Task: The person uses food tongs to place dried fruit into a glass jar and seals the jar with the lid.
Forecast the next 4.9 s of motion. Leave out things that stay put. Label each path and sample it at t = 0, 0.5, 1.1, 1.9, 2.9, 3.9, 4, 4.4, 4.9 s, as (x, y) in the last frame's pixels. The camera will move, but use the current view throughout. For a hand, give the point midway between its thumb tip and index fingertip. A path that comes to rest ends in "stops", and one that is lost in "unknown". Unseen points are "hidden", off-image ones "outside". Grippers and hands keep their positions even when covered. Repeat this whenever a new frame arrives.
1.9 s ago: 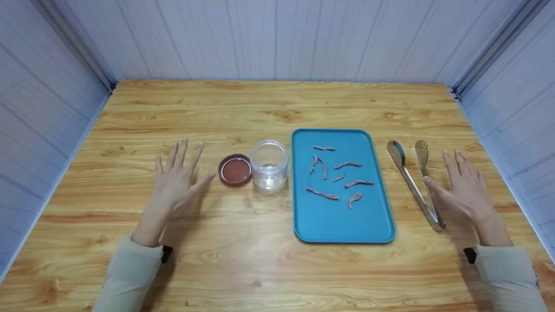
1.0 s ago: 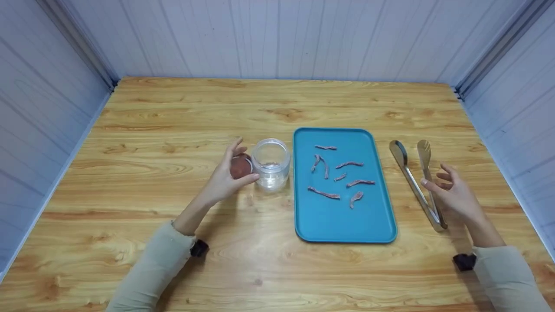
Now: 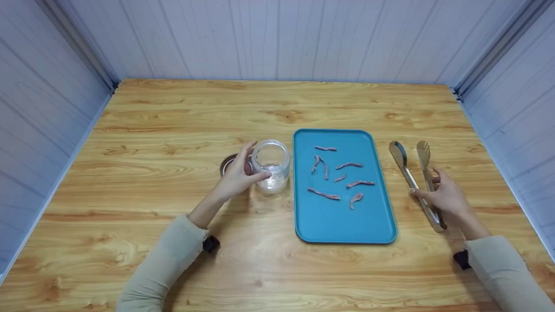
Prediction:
metal food tongs: (421, 185) (425, 183) (434, 173) (424, 167) (399, 183) (374, 200) stops
right hand: (421, 176) (425, 175) (435, 175) (432, 173) (405, 190) (381, 204) stops

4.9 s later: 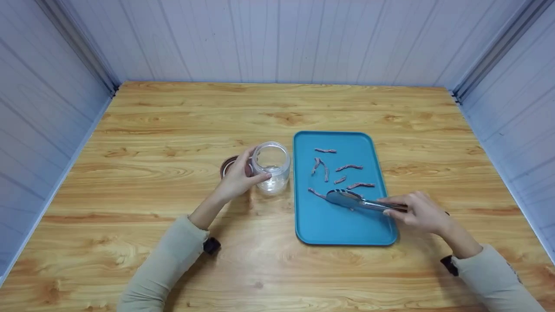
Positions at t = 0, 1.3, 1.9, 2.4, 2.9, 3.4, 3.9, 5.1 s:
metal food tongs: (371, 205) (385, 181) (377, 167) (357, 160) (335, 157) (330, 154) (353, 149) (407, 179)
long reddish dried fruit strip: (323, 197) (330, 169) (321, 157) (299, 152) (281, 154) hidden hidden hidden
right hand: (378, 207) (394, 186) (387, 171) (366, 162) (344, 160) (339, 155) (363, 153) (414, 181)

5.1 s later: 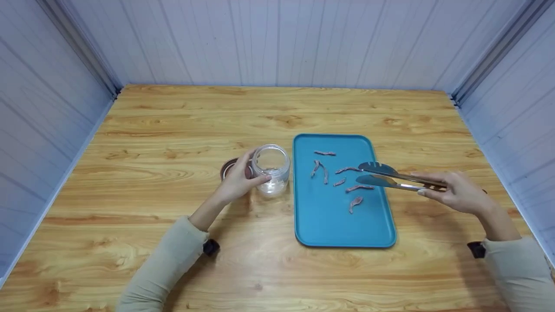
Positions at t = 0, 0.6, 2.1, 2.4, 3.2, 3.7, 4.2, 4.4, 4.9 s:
metal food tongs: (406, 181) (407, 189) (406, 191) (406, 189) (404, 177) (394, 170) (380, 165) (375, 161) (355, 154)
wavy reddish dried fruit strip: (359, 187) (359, 187) (355, 186) (355, 184) (351, 171) (341, 166) (326, 163) (321, 160) (299, 155)
right hand: (413, 183) (417, 191) (411, 194) (413, 191) (411, 180) (401, 172) (388, 166) (382, 163) (363, 154)

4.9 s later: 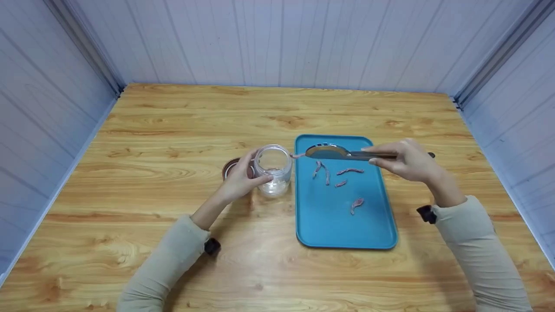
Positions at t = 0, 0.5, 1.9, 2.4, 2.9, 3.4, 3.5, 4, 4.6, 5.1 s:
metal food tongs: (357, 155) (337, 153) (361, 149) (384, 152) (397, 167) (401, 178) stops
wavy reddish dried fruit strip: (302, 155) (281, 154) hidden hidden hidden hidden hidden hidden hidden hidden
right hand: (365, 156) (345, 153) (369, 151) (394, 156) (406, 170) (408, 181) (408, 181) (406, 181) stops

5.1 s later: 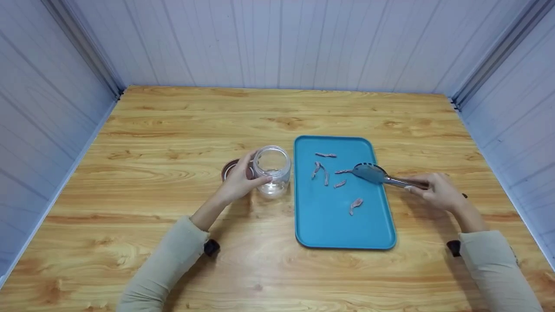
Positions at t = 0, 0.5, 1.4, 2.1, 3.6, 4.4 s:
metal food tongs: (396, 181) (398, 180) (393, 169) (383, 162) (340, 155) (341, 157)
curved reddish dried fruit strip: (348, 172) (349, 170) (342, 159) (331, 155) (283, 154) hidden
right hand: (401, 183) (404, 183) (398, 170) (389, 164) (346, 156) (348, 159)

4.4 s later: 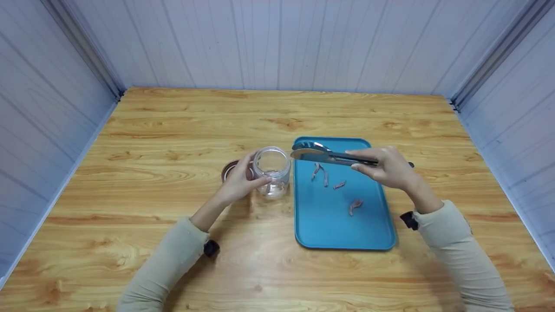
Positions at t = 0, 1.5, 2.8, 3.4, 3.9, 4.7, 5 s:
metal food tongs: (340, 158) (387, 184) (388, 189) (390, 189) (393, 184) (389, 169) (386, 166)
short reddish dried fruit strip: (339, 185) (339, 185) (336, 183) (339, 182) (342, 174) (336, 163) (331, 159)
right hand: (347, 160) (391, 183) (392, 190) (394, 190) (400, 185) (397, 171) (393, 168)

